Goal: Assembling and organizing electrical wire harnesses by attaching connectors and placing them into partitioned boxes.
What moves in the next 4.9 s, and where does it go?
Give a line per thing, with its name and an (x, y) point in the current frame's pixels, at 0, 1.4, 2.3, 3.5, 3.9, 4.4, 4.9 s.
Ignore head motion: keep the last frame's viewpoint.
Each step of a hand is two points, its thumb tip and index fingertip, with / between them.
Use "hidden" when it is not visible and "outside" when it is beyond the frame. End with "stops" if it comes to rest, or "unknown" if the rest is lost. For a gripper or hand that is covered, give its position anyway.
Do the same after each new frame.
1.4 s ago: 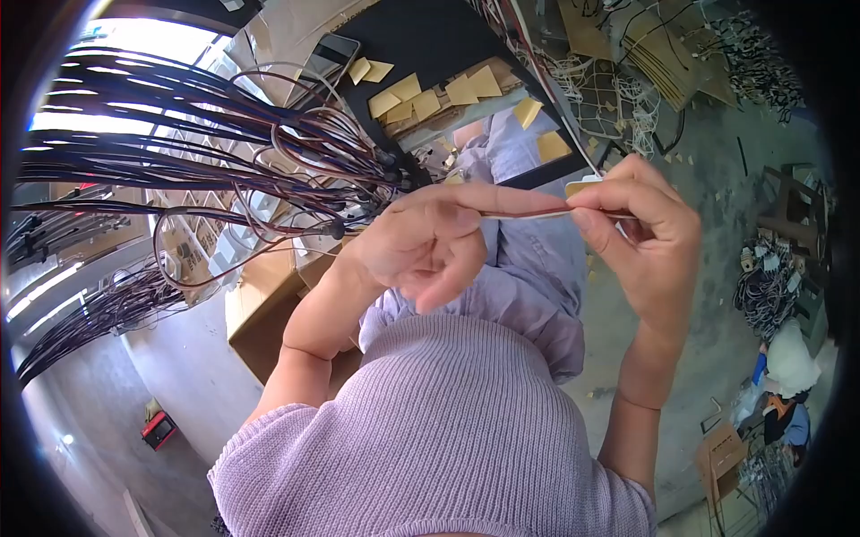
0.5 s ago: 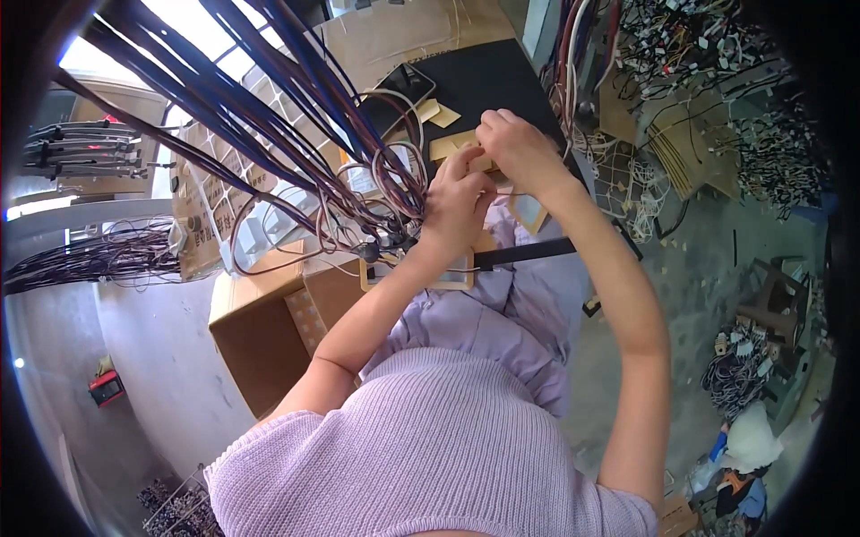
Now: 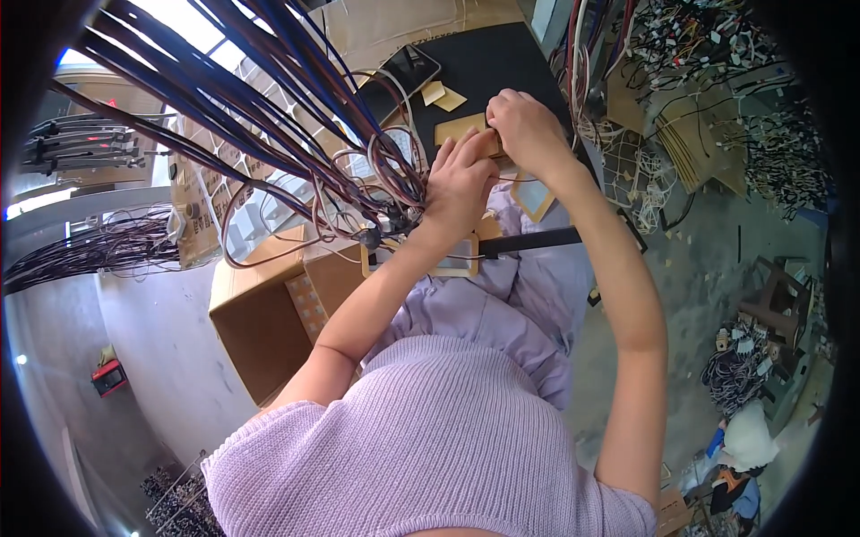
white plastic housing with yellow rim: (532, 196) (568, 216) (559, 216) (524, 269) (499, 290) (478, 380) (481, 401)
wire harness with red and white lead: (509, 180) (534, 241) (585, 174) (538, 218) (533, 231) (559, 323) (566, 384)
black adhesive foam patch: hidden (552, 259) (534, 242) (461, 315) (449, 320) (424, 384) hidden
left hand: (493, 180)/(494, 175) (529, 249)/(525, 245) (525, 238)/(519, 222) (516, 246)/(552, 229) (521, 306)/(540, 275) (508, 388)/(527, 369) (507, 415)/(531, 380)
right hand: (499, 122)/(499, 118) (560, 248)/(569, 236) (565, 238)/(578, 202) (485, 327)/(476, 304) (551, 281)/(562, 266) (530, 359)/(526, 341) (536, 378)/(544, 372)

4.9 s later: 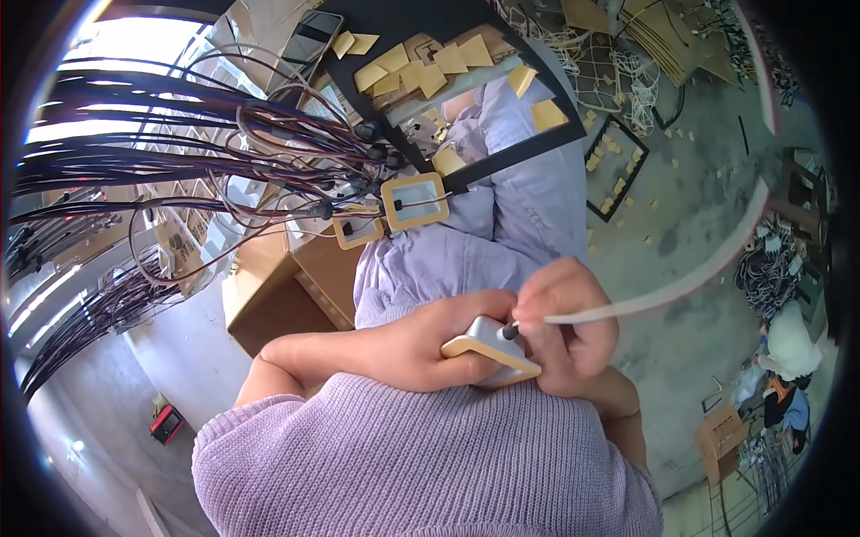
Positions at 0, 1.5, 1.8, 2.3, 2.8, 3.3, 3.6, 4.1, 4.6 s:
white plastic housing with yellow rim: (489, 352) (474, 159) (471, 225) (452, 216) (369, 215) stops
white plastic housing with yellow rim: hidden hidden hidden hidden hidden hidden (218, 199) (254, 166) (249, 173)
wire harness with red and white lead: (571, 318) (485, 194) (553, 197) (271, 337) (279, 214) (279, 214) (279, 214) (279, 214) hidden
wire harness with red and white lead: hidden hidden hidden hidden (677, 29) (554, 188) (457, 296) (489, 256) (491, 148)
left hand: (496, 369)/(524, 322) (479, 134)/(486, 112) (466, 292)/(497, 204) (138, 464)/(172, 456) (507, 217)/(498, 135) (433, 243)/(435, 230) (408, 329)/(430, 304) (274, 166)/(254, 151) (281, 158)/(250, 148)
right hand: (519, 321)/(526, 312) (488, 239)/(500, 218) (703, 200)/(652, 166) outside (739, 69)/(708, 63) (768, 145)/(774, 139) (477, 276)/(487, 275) (451, 328)/(443, 319) (263, 177)/(261, 172)

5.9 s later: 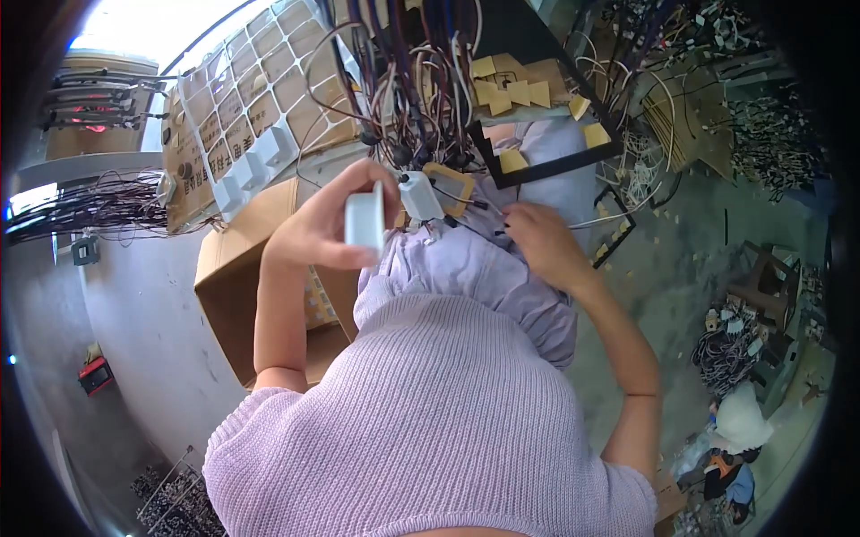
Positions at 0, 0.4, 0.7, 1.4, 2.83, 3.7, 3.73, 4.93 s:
white plastic housing with yellow rim: (364, 222) (485, 172) (520, 163) (533, 182) hidden (653, 180) (654, 180) (660, 191)
wire harness with red and white lead: (605, 219) (616, 224) (566, 193) (567, 205) (573, 199) (578, 205) (578, 205) (562, 209)
left hand: (373, 263)/(397, 194) (481, 188)/(469, 154) (521, 195)/(495, 151) (528, 230)/(507, 182) (549, 200)/(557, 183) (550, 209)/(562, 179) (552, 202)/(563, 174) (482, 117)/(600, 200)
right hand: (512, 234)/(510, 220) (531, 226)/(522, 212) (576, 204)/(571, 182) (583, 213)/(582, 199) (592, 206)/(600, 205) (589, 215)/(593, 214) (590, 216)/(594, 215) (574, 220)/(592, 217)

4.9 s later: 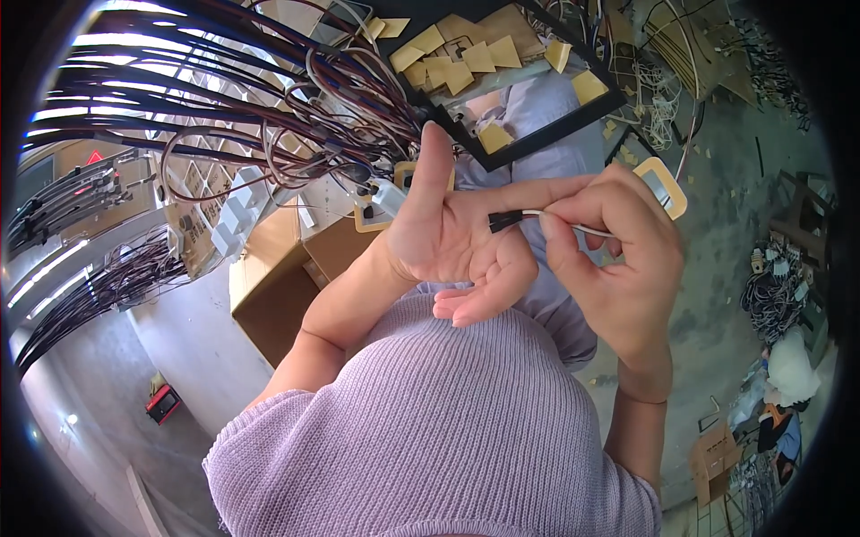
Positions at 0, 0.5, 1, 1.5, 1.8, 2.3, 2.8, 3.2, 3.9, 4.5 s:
white plastic housing with yellow rim: (658, 189) (673, 206) (641, 162) (618, 135) (607, 133) (593, 130) (592, 128) (593, 123) (609, 141) (583, 149)
wire harness with red and white lead: (535, 212) (534, 229) (560, 201) (529, 134) (544, 104) (529, 115) (523, 110) (535, 105) (528, 158) (572, 157)
black adhesive foam patch: hidden hidden hidden hidden hidden hidden hidden (483, 4) (548, 163) (535, 159)
left hand: (413, 119)/(589, 187) (449, 130)/(590, 213) (495, 178)/(570, 198) (520, 146)/(519, 133) (501, 102)/(501, 92) (481, 109)/(482, 103) (482, 97)/(483, 93) (481, 95)/(481, 88) (518, 168)/(519, 164) (507, 169)/(509, 163)
right hand: (554, 221)/(574, 219) (565, 236)/(573, 234) (613, 208)/(623, 198) (539, 130)/(548, 124) (486, 18)/(485, 19) (480, 34)/(483, 31) (476, 17)/(479, 12) (488, 0)/outside (577, 187)/(572, 179) (561, 171)/(574, 138)

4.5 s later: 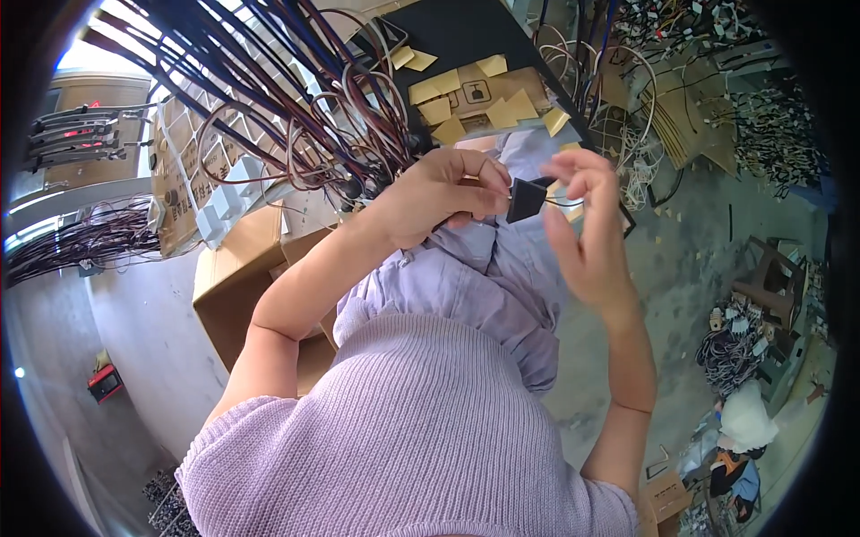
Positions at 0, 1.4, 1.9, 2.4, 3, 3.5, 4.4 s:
white plastic housing with yellow rim: (568, 197) (500, 281) (440, 304) (441, 366) (429, 368) (464, 182) (484, 225)
wire harness with red and white lead: (558, 203) (553, 244) (533, 266) (577, 274) (569, 275) (504, 108) (583, 195)
black adhesive foam patch: (525, 200) hidden hidden hidden hidden (474, 199) hidden
left hand: (499, 205)/(502, 201) (510, 277)/(529, 257) (462, 302)/(479, 292) (464, 367)/(488, 346) (467, 368)/(483, 351) (489, 163)/(504, 147) (507, 229)/(529, 204)
right hand: (546, 214)/(563, 186) (420, 325)/(410, 289) (576, 248)/(618, 248) (509, 354)/(510, 333) (501, 342)/(506, 324) (489, 261)/(519, 249) (528, 272)/(519, 222)

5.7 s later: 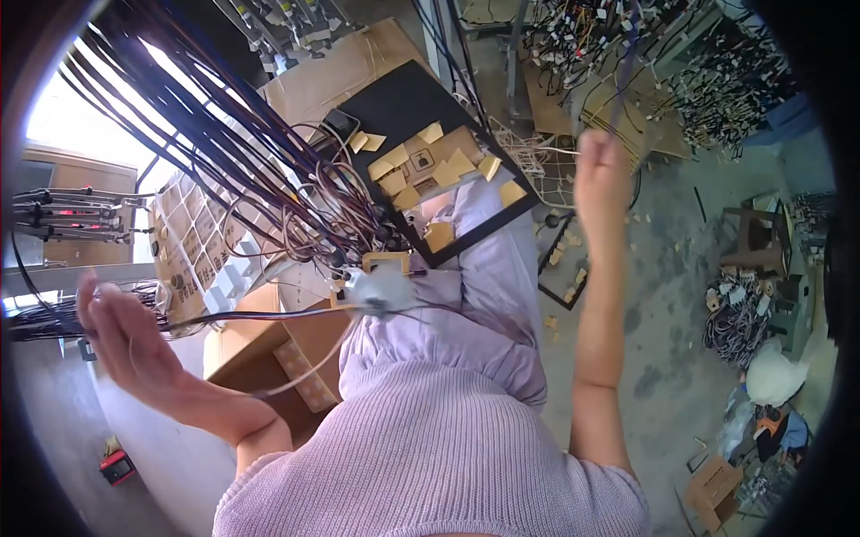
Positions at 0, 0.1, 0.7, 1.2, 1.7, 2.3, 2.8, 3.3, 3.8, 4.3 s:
white plastic housing with yellow rim: (380, 289) (359, 281) stops
white plastic housing with yellow rim: (250, 255) (250, 255) (250, 255) (250, 255) (265, 261) (230, 318) (406, 273) (423, 266) (430, 270) (450, 305)
wire harness with red and white lead: (255, 315) (272, 293) (272, 293) (272, 293) hidden hidden hidden hidden hidden hidden
wire harness with red and white lead: (564, 152) (576, 163) (491, 267) (348, 239) (268, 225) (248, 262) (476, 266) (469, 260) (459, 266) (470, 276)
left hand: (99, 331)/(87, 302) (130, 310)/(88, 339) (393, 331)/(392, 331) (258, 288)/(252, 270) (283, 262)/(252, 246) (232, 327)/(210, 304) (396, 285)/(391, 247) (425, 287)/(407, 244) (418, 272)/(422, 254) (444, 302)/(460, 293)
right hand: (588, 142)/(582, 142) (600, 159)/(592, 168) (725, 204)/(733, 198) (379, 359)/(380, 346) (270, 243)/(262, 231) (286, 272)/(253, 250) (490, 273)/(483, 253) (481, 265)/(478, 248) (470, 268)/(473, 252) (476, 290)/(478, 254)

